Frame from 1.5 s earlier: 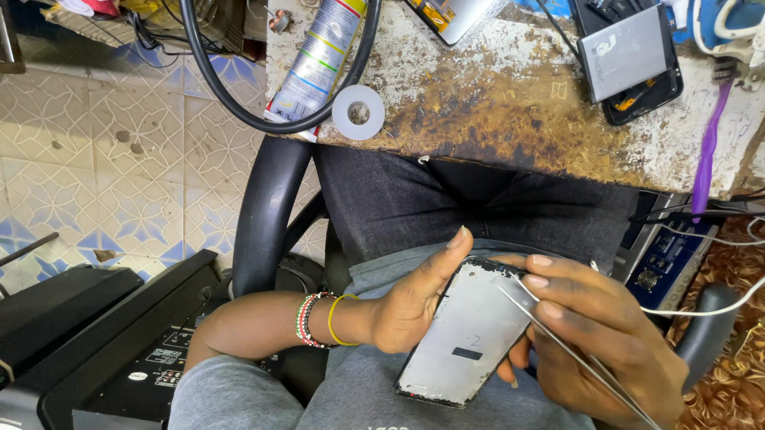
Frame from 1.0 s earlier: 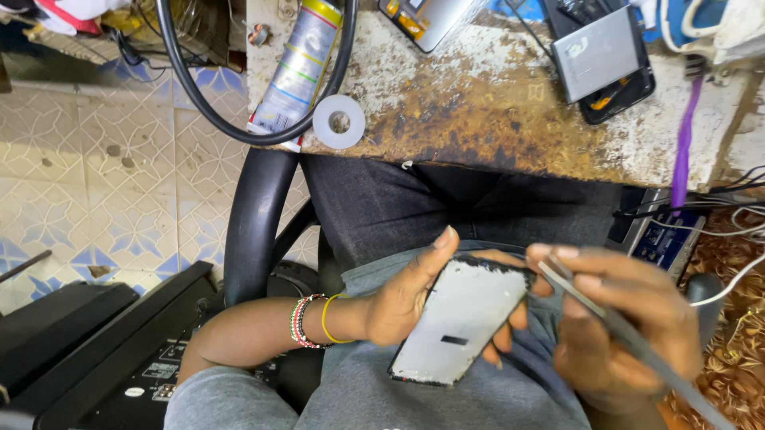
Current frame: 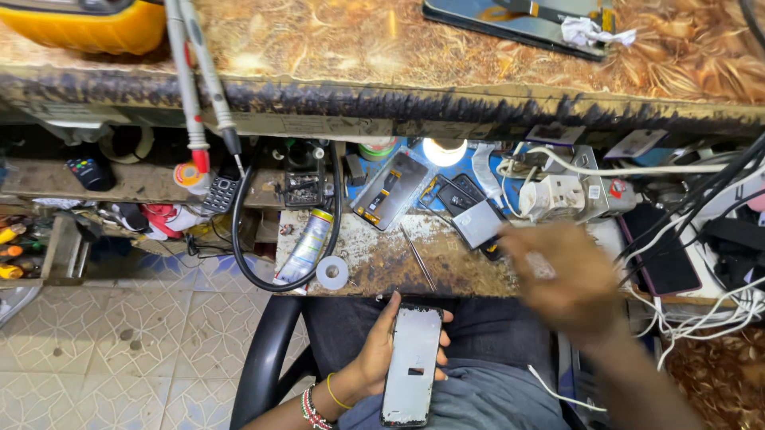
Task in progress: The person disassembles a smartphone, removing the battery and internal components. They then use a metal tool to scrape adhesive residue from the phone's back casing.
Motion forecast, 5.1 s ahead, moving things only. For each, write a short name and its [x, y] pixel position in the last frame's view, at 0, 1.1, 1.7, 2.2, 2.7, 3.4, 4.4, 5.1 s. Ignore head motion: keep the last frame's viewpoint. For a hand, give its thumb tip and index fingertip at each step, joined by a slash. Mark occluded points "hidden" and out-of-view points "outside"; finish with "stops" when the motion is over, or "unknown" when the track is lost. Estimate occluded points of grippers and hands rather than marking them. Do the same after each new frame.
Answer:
phone casing with grey inner plate: [412, 364] [409, 363] [408, 364] [402, 356] [381, 329] [406, 372] [404, 386] [405, 401]
metal tweezers: [418, 258] [418, 258] [418, 258] [418, 258] [413, 259] [501, 351] [452, 376] [447, 377]
dark phone screen panel: [514, 24] outside outside [533, 23] hidden hidden hidden hidden
left hand: [398, 300]/[453, 325] [395, 299]/[451, 324] [393, 298]/[450, 324] [381, 294]/[438, 312] [351, 280]/[407, 284] [392, 319]/[449, 340] [395, 327]/[445, 347] [411, 342]/[448, 363]
right hand: [508, 255]/[513, 243] outside outside/[694, 1] [561, 28]/[572, 6] [417, 285]/[427, 271] [488, 357]/[481, 339] [438, 378]/[434, 362] [429, 391]/[430, 367]

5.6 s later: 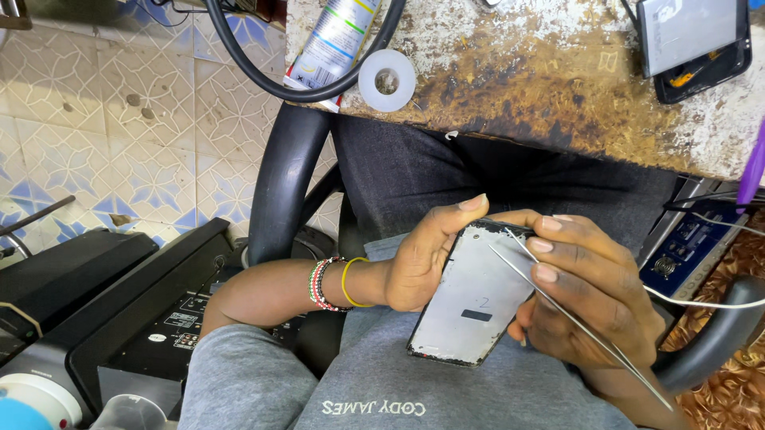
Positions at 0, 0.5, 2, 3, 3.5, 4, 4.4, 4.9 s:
phone casing with grey inner plate: [473, 294] [467, 287] [463, 283] [466, 293] [466, 289] [477, 259] [479, 259] [478, 247]
metal tweezers: [583, 322] [566, 300] [568, 333] [578, 326] [588, 318] [669, 277] [683, 335] [658, 292]
left hand: [485, 203]/[558, 242] [486, 199]/[525, 247] [484, 195]/[486, 248] [495, 206]/[550, 265] [503, 192]/[567, 243] [486, 152]/[568, 216] [488, 155]/[569, 218] [446, 147]/[561, 189]
right hand: [539, 311]/[543, 281] [518, 300]/[531, 261] [506, 313]/[487, 272] [513, 298]/[509, 254] [511, 300]/[495, 272] [608, 266]/[604, 247] [611, 310]/[617, 299] [615, 273]/[602, 231]

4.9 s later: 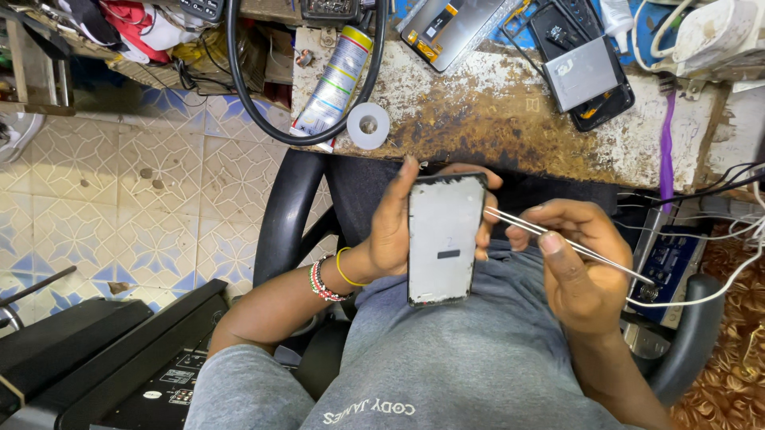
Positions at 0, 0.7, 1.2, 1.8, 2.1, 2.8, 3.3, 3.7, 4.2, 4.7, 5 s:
phone casing with grey inner plate: [445, 238] [437, 222] [448, 253] [446, 265] [445, 266] [437, 263] [439, 253] [448, 260] [443, 260] [446, 267] [451, 264]
metal tweezers: [569, 245] [573, 239] [536, 262] [516, 266] [517, 267] [514, 249] [516, 247] [529, 255] [525, 264] [534, 270] [538, 264]
left hand: [411, 163]/[499, 188] [398, 169]/[480, 169] [427, 167]/[508, 208] [439, 179]/[505, 217] [439, 179]/[504, 220] [448, 178]/[486, 242] [443, 172]/[482, 233] [450, 189]/[490, 243] [453, 205]/[489, 276] [457, 205]/[493, 286] [455, 211]/[492, 265]
right hand: [547, 246]/[537, 219] [537, 225]/[543, 214] [508, 246]/[506, 236] [502, 242]/[488, 242] [502, 240]/[485, 242] [493, 232]/[472, 226] [483, 227]/[472, 222] [501, 234]/[487, 227] [485, 236]/[487, 230] [488, 246]/[486, 240] [505, 252]/[499, 239]

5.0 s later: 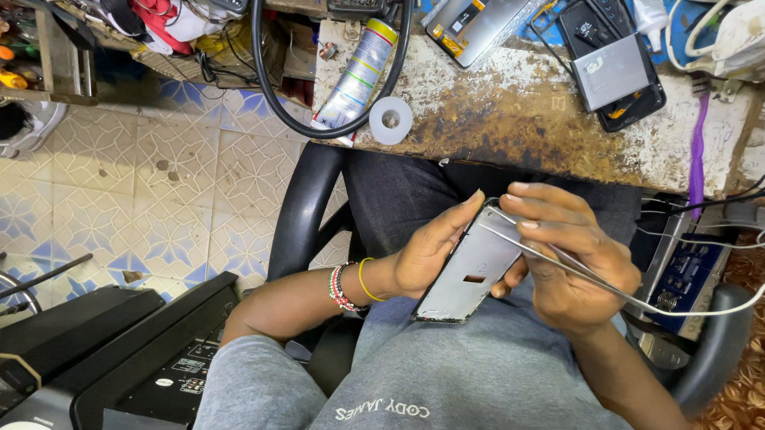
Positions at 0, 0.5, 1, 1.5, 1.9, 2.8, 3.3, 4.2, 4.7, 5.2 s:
phone casing with grey inner plate: [471, 263] [472, 260] [467, 266] [462, 264] [462, 257] [451, 243] [455, 230] [466, 218] [466, 225] [473, 223]
metal tweezers: [565, 265] [548, 285] [555, 273] [546, 268] [542, 261] [516, 259] [513, 256] [519, 257] [526, 277] [516, 277]
left hand: [476, 209]/[513, 266] [471, 207]/[511, 245] [470, 202]/[506, 245] [475, 194]/[514, 266] [469, 191]/[506, 247] [458, 164]/[483, 211] [456, 167]/[489, 192] [458, 162]/[499, 202] [451, 174]/[475, 224] [449, 168]/[479, 211]
right hand: [531, 252]/[525, 238] [512, 275]/[504, 256] [518, 260]/[518, 235] [514, 237]/[502, 240] [504, 240]/[496, 235] [473, 245]/[462, 243] [475, 239]/[464, 232] [483, 232]/[470, 227] [460, 251]/[457, 245] [465, 246]/[461, 240]

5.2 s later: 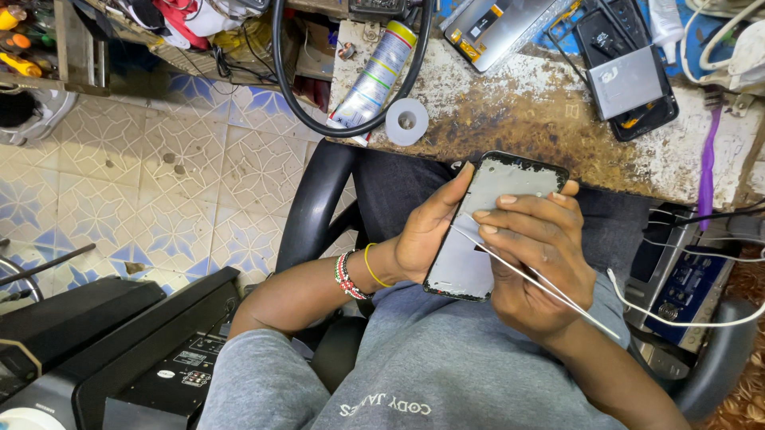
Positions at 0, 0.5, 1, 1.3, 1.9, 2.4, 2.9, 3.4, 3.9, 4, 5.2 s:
phone casing with grey inner plate: [494, 227] [494, 230] [489, 228] [490, 223] [490, 228] [485, 229] [483, 221] [486, 222] [478, 215] [477, 213] [475, 207]
metal tweezers: [535, 281] [530, 278] [534, 278] [534, 269] [543, 269] [538, 269] [531, 273] [539, 268] [528, 280] [527, 279] [514, 279]
left hand: [471, 172]/[501, 215] [470, 176]/[510, 218] [470, 169]/[498, 213] [467, 169]/[496, 206] [462, 183]/[511, 197] [457, 185]/[494, 201] [461, 175]/[500, 204] [458, 179]/[509, 192] [461, 164]/[487, 199] [461, 164]/[485, 205] [453, 159]/[470, 208]
right hand: [485, 249]/[480, 243] [485, 244]/[479, 236] [476, 251]/[467, 249] [481, 237]/[472, 232] [492, 249]/[481, 227] [486, 246]/[473, 233] [472, 258]/[459, 249] [483, 246]/[478, 237] [462, 263]/[450, 264] [461, 264]/[447, 267] [459, 255]/[449, 264]

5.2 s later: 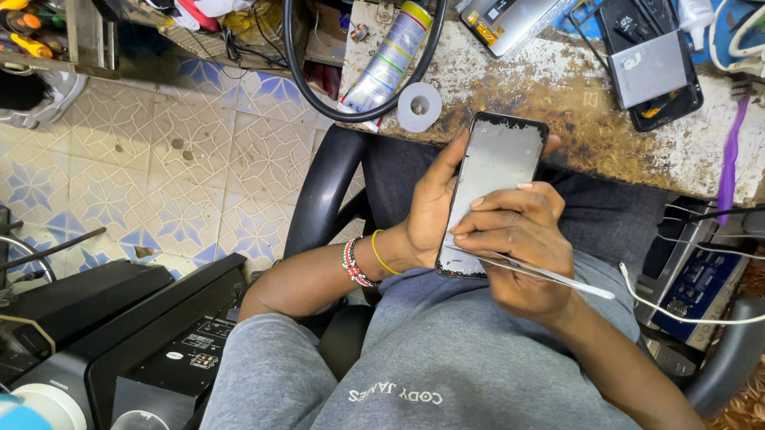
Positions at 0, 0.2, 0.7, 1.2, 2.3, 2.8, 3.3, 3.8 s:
phone casing with grey inner plate: [491, 196] [491, 195] [495, 202] [504, 204] [506, 213] stops
metal tweezers: [530, 270] [521, 276] [541, 265] [545, 313] [545, 319] [544, 293] [562, 290] [562, 276]
left hand: [470, 145]/[486, 196] [476, 147]/[498, 193] [475, 152]/[515, 182] [476, 152]/[552, 180] [477, 160]/[536, 196] [480, 169]/[534, 199] [482, 165]/[538, 200] [484, 168]/[543, 197]
right hand: [473, 244]/[462, 253] [467, 257]/[454, 262] [478, 238]/[472, 237] [483, 274]/[465, 266] [487, 263]/[478, 252] [491, 248]/[489, 247] [487, 255]/[482, 253] [502, 232]/[500, 235]

